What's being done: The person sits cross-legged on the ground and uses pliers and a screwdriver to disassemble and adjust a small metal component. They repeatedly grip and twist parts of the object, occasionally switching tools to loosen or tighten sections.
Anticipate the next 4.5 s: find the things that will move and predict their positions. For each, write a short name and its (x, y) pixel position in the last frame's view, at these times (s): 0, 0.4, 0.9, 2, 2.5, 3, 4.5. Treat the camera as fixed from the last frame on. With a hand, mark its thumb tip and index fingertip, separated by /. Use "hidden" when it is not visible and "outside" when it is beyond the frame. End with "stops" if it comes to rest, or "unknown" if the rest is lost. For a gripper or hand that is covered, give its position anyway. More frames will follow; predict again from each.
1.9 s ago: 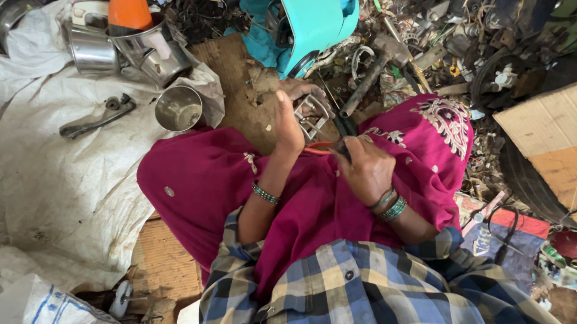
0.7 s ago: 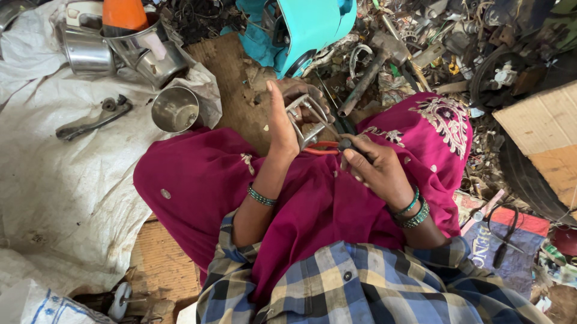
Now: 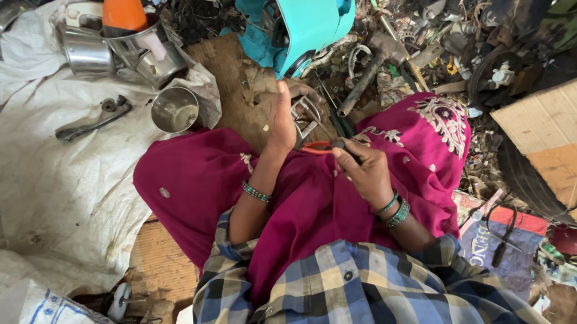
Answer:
left hand: (277, 84)/(312, 96) (270, 81)/(303, 89) (273, 83)/(302, 87) (265, 88)/(298, 86) (268, 90)/(296, 85) (273, 90)/(291, 80) (268, 85)/(307, 91)
right hand: (337, 152)/(333, 144) (328, 148)/(335, 134) (336, 141)/(338, 124) (340, 139)/(329, 157) (328, 144)/(336, 150) (332, 143)/(344, 129) (339, 156)/(326, 149)

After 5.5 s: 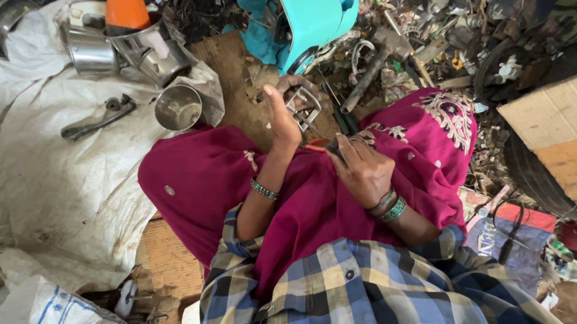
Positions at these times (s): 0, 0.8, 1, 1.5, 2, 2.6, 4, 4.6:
small silver metal frame bracket: (303, 108) (303, 108) (286, 101) (261, 98) (261, 96) (271, 103) (284, 105) (234, 97)
short black-handled screwdriver: (333, 145) (336, 143) (365, 118) (386, 88) (373, 98) (364, 96) stops
left hand: (265, 88)/(302, 82) (269, 84)/(301, 79) (243, 80)/(278, 75) (212, 85)/(249, 76) (213, 87)/(231, 81) (227, 87)/(261, 82) (251, 74)/(282, 77) (188, 77)/(221, 70)
right hand: (329, 151)/(338, 134) (333, 154)/(341, 135) (356, 126)/(365, 110) (378, 102)/(399, 81) (368, 102)/(371, 93) (343, 127)/(348, 126) (428, 104)/(435, 96) (318, 185)/(315, 183)

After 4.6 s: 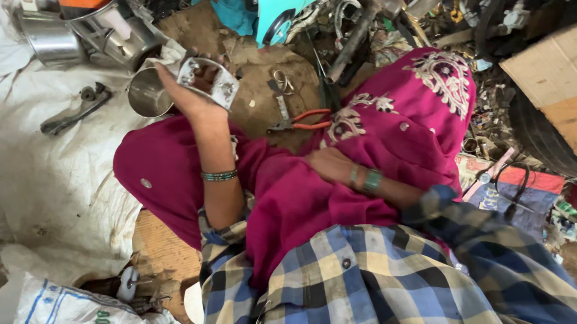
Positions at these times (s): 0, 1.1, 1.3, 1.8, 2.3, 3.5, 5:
small silver metal frame bracket: (208, 82) (221, 75) (226, 79) (276, 90) (284, 95) (287, 96) (287, 100)
orange-handled pliers: (298, 122) (310, 104) (327, 70) (308, 124) (312, 122) (313, 122) (315, 131)
left hand: (154, 64)/(190, 52) (169, 54)/(215, 44) (169, 54)/(217, 47) (230, 52)/(273, 61) (248, 57)/(288, 66) (253, 62)/(285, 63) (251, 67)/(290, 69)
right hand: (310, 168)/(307, 166) (311, 108)/(318, 108) (339, 88)/(331, 74) (314, 141)/(305, 139) (320, 132)/(313, 138) (320, 136)/(313, 128) (326, 150)/(309, 132)

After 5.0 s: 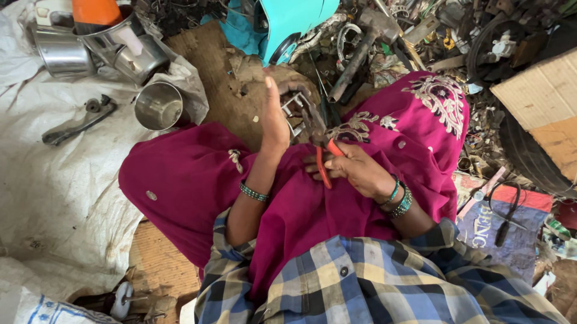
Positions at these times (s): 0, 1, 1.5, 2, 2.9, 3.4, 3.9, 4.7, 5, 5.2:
small silver metal frame bracket: (296, 113) (303, 119) (304, 119) (304, 119) (311, 115) (314, 118) (316, 118) (316, 123) stops
orange-handled pliers: (321, 144) (325, 144) (325, 142) (325, 140) (324, 148) (325, 149) (327, 149) (332, 157) stops
left hand: (264, 81)/(299, 85) (274, 86)/(311, 97) (274, 87)/(313, 99) (274, 89)/(309, 97) (282, 83)/(315, 95) (291, 84)/(323, 102) (294, 92)/(323, 104) (287, 90)/(329, 106) stops
right hand: (331, 162)/(314, 144) (324, 167)/(320, 162) (326, 169)/(325, 164) (328, 165)/(326, 161) (328, 167)/(329, 171) (332, 170)/(330, 174) (328, 175)/(328, 171) (341, 175)/(325, 168) (339, 176)/(319, 169) (339, 176)/(317, 165)

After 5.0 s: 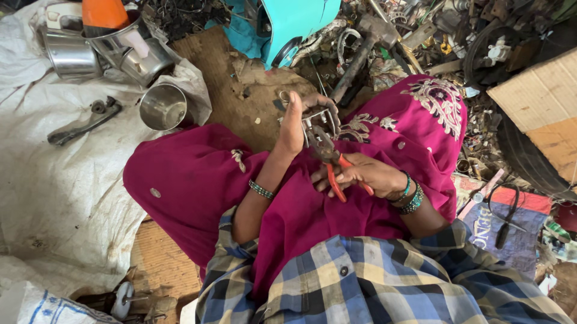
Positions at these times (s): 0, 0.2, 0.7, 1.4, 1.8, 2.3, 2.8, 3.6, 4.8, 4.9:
small silver metal frame bracket: (317, 125) (318, 125) (321, 118) (322, 121) (326, 122) (301, 107) (234, 96) (247, 98) (268, 109) (268, 109)
orange-handled pliers: (333, 159) (333, 160) (335, 154) (360, 149) (378, 150) (349, 149) (277, 142) (269, 149) stops
long screwdriver with dark green handle: (329, 103) (329, 103) (329, 103) (329, 103) (329, 103) (329, 103) (329, 103) (319, 108) (312, 160) (310, 160)
left hand: (288, 93)/(330, 107) (288, 93)/(332, 106) (302, 95)/(331, 107) (301, 91)/(330, 104) (308, 92)/(332, 108) (284, 82)/(298, 98) (183, 97)/(199, 79) (195, 83)/(232, 76) (220, 71)/(266, 80) (221, 71)/(266, 77)
right hand: (340, 177)/(319, 170) (339, 176)/(317, 166) (338, 175)/(334, 175) (333, 172)/(332, 169) (329, 170)/(333, 173) (328, 145)/(335, 133) (280, 150)/(286, 134) (319, 125)/(333, 119) (333, 171)/(320, 156) (333, 170)/(319, 158)

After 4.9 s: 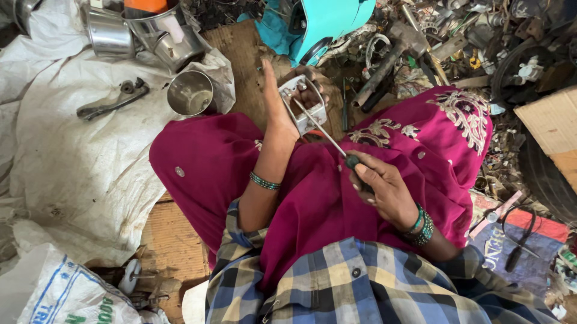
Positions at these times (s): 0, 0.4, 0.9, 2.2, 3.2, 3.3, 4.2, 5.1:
small silver metal frame bracket: (303, 103) (305, 104) (305, 103) (325, 108) (308, 104) stops
left hand: (262, 61)/(305, 71) (263, 61)/(308, 74) (263, 61)/(308, 73) (291, 73)/(336, 87) (267, 64)/(311, 72) (267, 65)/(312, 73) (273, 68)/(314, 78) (273, 75)/(314, 76)
right hand: (361, 169)/(347, 156) (364, 158)/(340, 165) (362, 161)/(340, 171) (371, 156)/(345, 169) (358, 167)/(357, 147) (358, 167)/(357, 147) (370, 163)/(354, 159) (357, 167)/(344, 175)

